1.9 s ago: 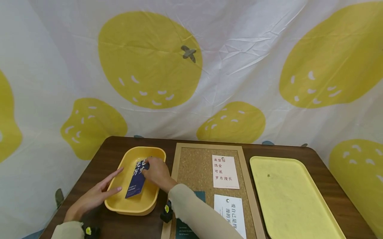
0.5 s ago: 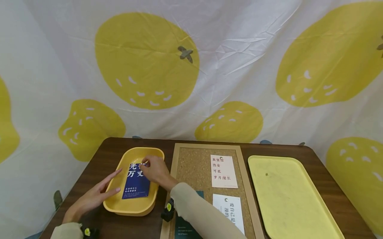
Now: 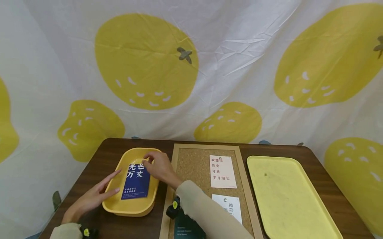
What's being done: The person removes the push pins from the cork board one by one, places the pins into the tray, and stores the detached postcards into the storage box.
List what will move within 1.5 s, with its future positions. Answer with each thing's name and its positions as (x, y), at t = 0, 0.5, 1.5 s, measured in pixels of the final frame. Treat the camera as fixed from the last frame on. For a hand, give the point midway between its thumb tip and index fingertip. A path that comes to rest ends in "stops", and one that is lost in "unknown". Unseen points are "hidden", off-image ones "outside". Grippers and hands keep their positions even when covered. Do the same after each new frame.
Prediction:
right hand: (149, 158) (165, 153) unknown

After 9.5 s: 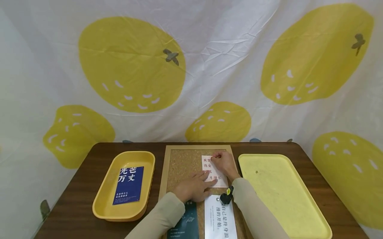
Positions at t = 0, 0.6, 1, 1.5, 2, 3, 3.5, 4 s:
metal push pin: (218, 157) (218, 157) (218, 157) (219, 157) (220, 157) (221, 157) (223, 157) (227, 156)
right hand: (214, 156) (214, 157) (214, 157) (214, 156) (215, 156) (216, 156) (218, 154) (222, 154)

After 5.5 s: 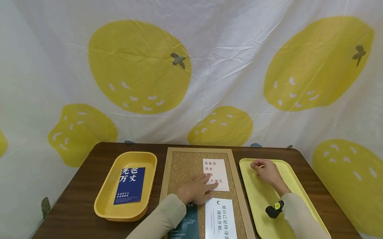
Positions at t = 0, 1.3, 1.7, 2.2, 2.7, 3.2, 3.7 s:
right hand: (250, 163) (257, 168) (256, 169) (255, 168) (256, 167) stops

